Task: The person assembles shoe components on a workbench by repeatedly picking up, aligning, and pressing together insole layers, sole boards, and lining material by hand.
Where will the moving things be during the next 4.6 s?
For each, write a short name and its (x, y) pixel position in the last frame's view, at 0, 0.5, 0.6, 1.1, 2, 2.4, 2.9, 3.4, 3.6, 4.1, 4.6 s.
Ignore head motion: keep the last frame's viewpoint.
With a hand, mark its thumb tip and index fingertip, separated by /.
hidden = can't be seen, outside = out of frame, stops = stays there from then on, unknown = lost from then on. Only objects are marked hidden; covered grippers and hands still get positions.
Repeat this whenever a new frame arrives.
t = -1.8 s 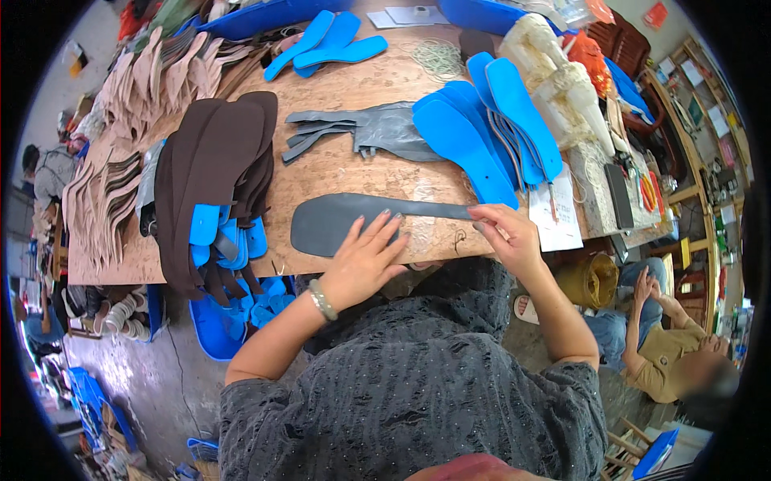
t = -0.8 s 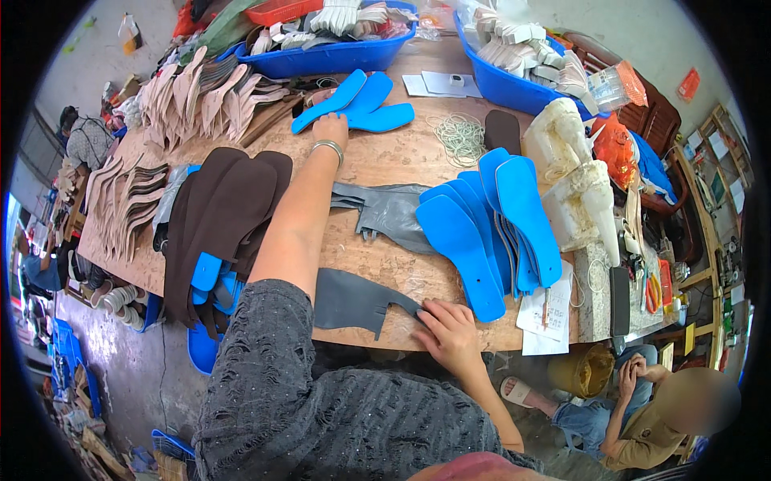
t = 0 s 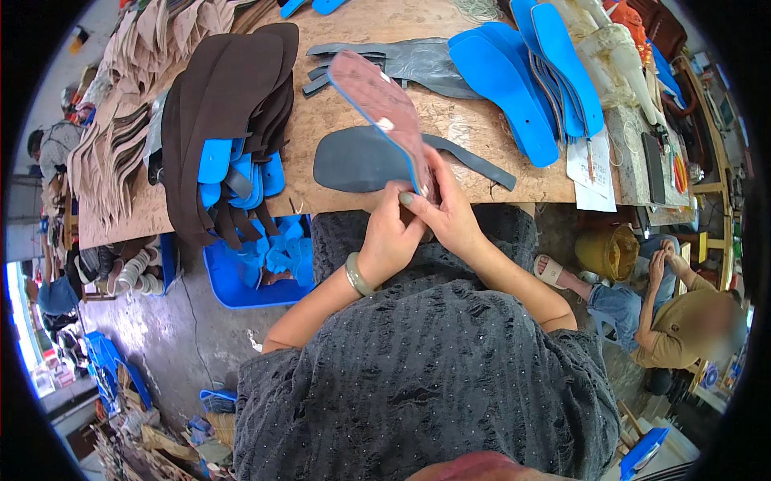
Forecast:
blue insole with pink underside: (383, 118) (532, 85) (529, 82) (538, 79) stops
blue insole with pink underside: (290, 6) (290, 6) (290, 6) (290, 6) outside (373, 46) (300, 122) (592, 29) (627, 18) (666, 48) (564, 49)
left hand: (422, 208)/(414, 187) (436, 209)/(437, 173) (434, 207)/(434, 173) (341, 24)/(345, 8) (327, 4)/outside (378, 29)/(373, 30) (310, 239)/(319, 204) (192, 311)/(191, 302) (244, 288)/(246, 284) (345, 239)/(347, 231) (413, 193)/(411, 160)
right hand: (403, 203)/(426, 146) (548, 132)/(559, 113) (556, 119)/(576, 97) (471, 159)/(473, 145) (471, 180)/(473, 170) (473, 167)/(474, 142) (435, 127)/(432, 81) (617, 59)/(611, 36) (648, 58)/(637, 40) (649, 114)/(674, 93) (579, 86)/(604, 65)

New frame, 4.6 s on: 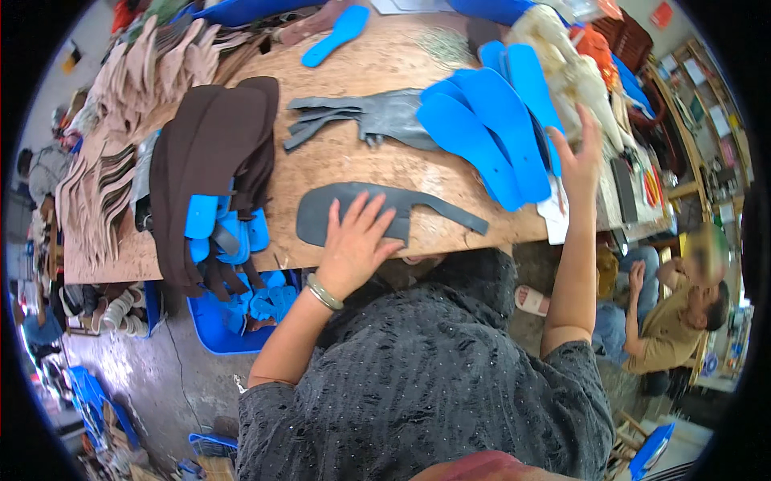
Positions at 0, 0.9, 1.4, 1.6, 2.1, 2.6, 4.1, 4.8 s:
grey and brown lining piece: (359, 207) (359, 207) (359, 207) (359, 207) (359, 207) (359, 207) (356, 219) (341, 238)
blue insole with pink underside: (337, 35) (337, 35) (337, 35) (333, 32) (331, 37) (506, 175) hidden (511, 108)
blue insole with pink underside: (311, 23) (323, 25) (343, 28) (344, 29) (339, 24) (262, 215) (561, 133) (479, 130)
left hand: (392, 243)/(389, 211) (391, 252)/(393, 224) (395, 249)/(395, 223) (392, 246)/(390, 219) (370, 238)/(353, 201) (302, 263)/(316, 246) (449, 215)/(449, 193) (301, 264)/(294, 244)
right hand: (547, 125)/(571, 100) (309, 26)/(302, 12) (340, 39)/(316, 33) (330, 55)/(303, 44) (360, 62)/(320, 55) (500, 191)/(487, 181) (477, 196)/(473, 176) (479, 196)/(453, 189)

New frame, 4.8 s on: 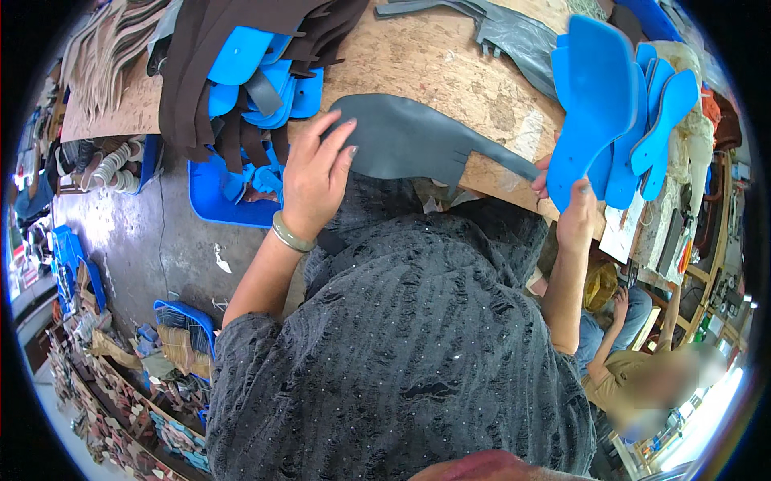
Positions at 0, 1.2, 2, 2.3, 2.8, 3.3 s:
grey and brown lining piece: (412, 139) (399, 175) (442, 123) stops
blue insole with pink underside: (594, 108) (413, 139) (442, 150) stops
left hand: (349, 150)/(352, 124) (317, 161)/(324, 141) (404, 171)/(429, 129) stops
right hand: (583, 176)/(552, 149) (463, 178)/(475, 132) (486, 193)/(528, 139) (485, 193)/(514, 143) (478, 206)/(525, 141) (482, 197)/(517, 140)

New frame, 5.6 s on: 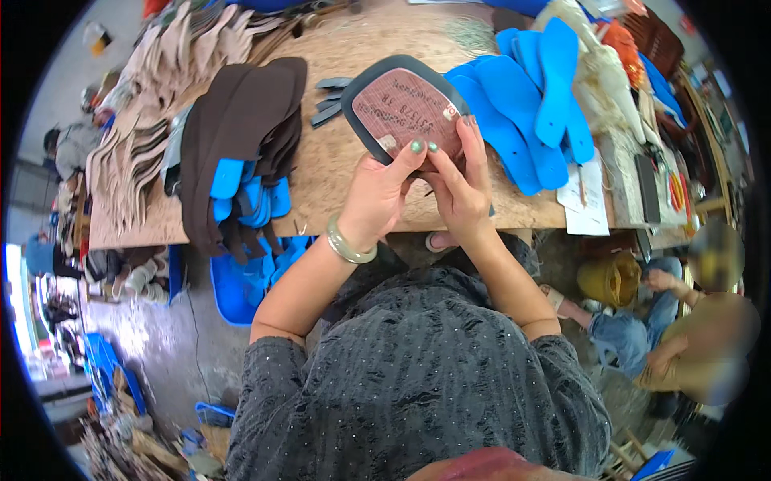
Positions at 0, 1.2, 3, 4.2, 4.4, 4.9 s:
grey and brown lining piece: (392, 65) (587, 158) (247, 89) (227, 112) stops
grey and brown lining piece: hidden (419, 140) (438, 160) (437, 213) (411, 180) outside
blue insole with pink underside: (412, 118) (541, 215) (230, 118) (215, 176) stops
left hand: (412, 142)/(427, 125) (375, 96)/(350, 80) (238, 37)/(236, 28) (373, 136)/(442, 110) (341, 116)/(382, 85) (377, 220)/(385, 200)
right hand: (427, 169)/(426, 146) (603, 172)/(580, 142) (509, 195)/(496, 182) (528, 146)/(514, 93) (466, 207)/(447, 175) outside

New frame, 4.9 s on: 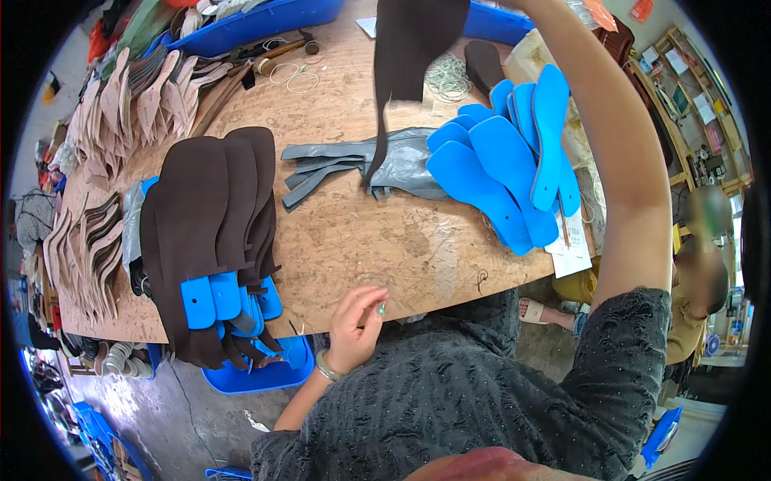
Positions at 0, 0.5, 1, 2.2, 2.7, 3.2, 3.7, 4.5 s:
grey and brown lining piece: (412, 42) (387, 57) (370, 68) (370, 68) (370, 68) (370, 68) hidden hidden
stack of grey lining pieces: (398, 161) (398, 161) (398, 161) (404, 186) (458, 235) (440, 256) (399, 261) (398, 262)
left hand: (377, 307)/(380, 287) (386, 313)/(390, 296) (383, 309)/(388, 293) (400, 186)/(386, 161) (456, 239)/(432, 193) (369, 270)/(331, 225) (320, 307)/(313, 288) (335, 299)/(328, 284)
right hand: outside (377, 11)/(379, 6) (469, 20)/(453, 5) (464, 193)/(462, 169) (487, 266)/(479, 194) (487, 259)/(454, 189) (361, 291)/(355, 273) (364, 285)/(362, 278)

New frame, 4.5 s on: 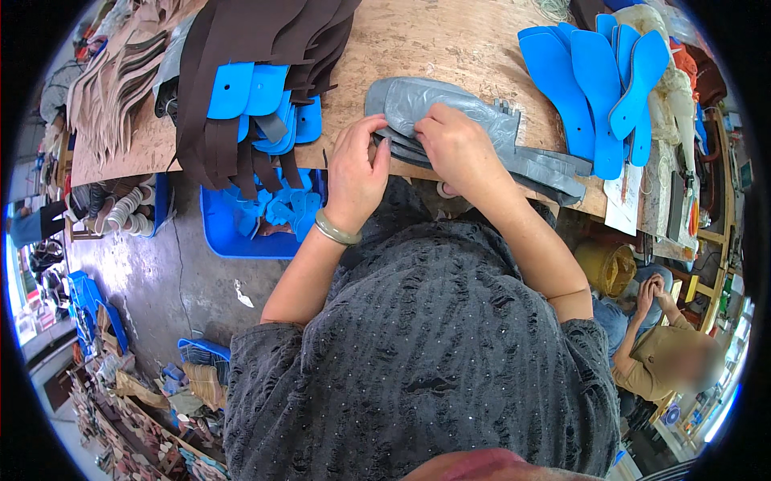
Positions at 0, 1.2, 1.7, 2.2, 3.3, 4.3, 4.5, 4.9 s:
blue insole with pink underside: (640, 82) (640, 82) (640, 82) (640, 82) (640, 82) (650, 82) (693, 130) (455, 176)
translucent backing film: (434, 102) (447, 99) (446, 104) (464, 117) (623, 269) hidden hidden hidden
left hand: (383, 143)/(382, 124) (417, 123)/(415, 117) (402, 134)/(390, 97) (442, 151)/(454, 121) (470, 181)/(473, 130) (411, 157)/(410, 132) (404, 149)/(401, 123) (417, 176)/(438, 182)
right hand: (420, 139)/(421, 131) (431, 128)/(425, 122) (450, 120)/(445, 116) (486, 126)/(484, 121) (643, 294)/(647, 288) (623, 104)/(649, 101) (680, 157)/(688, 146) (524, 230)/(515, 191)

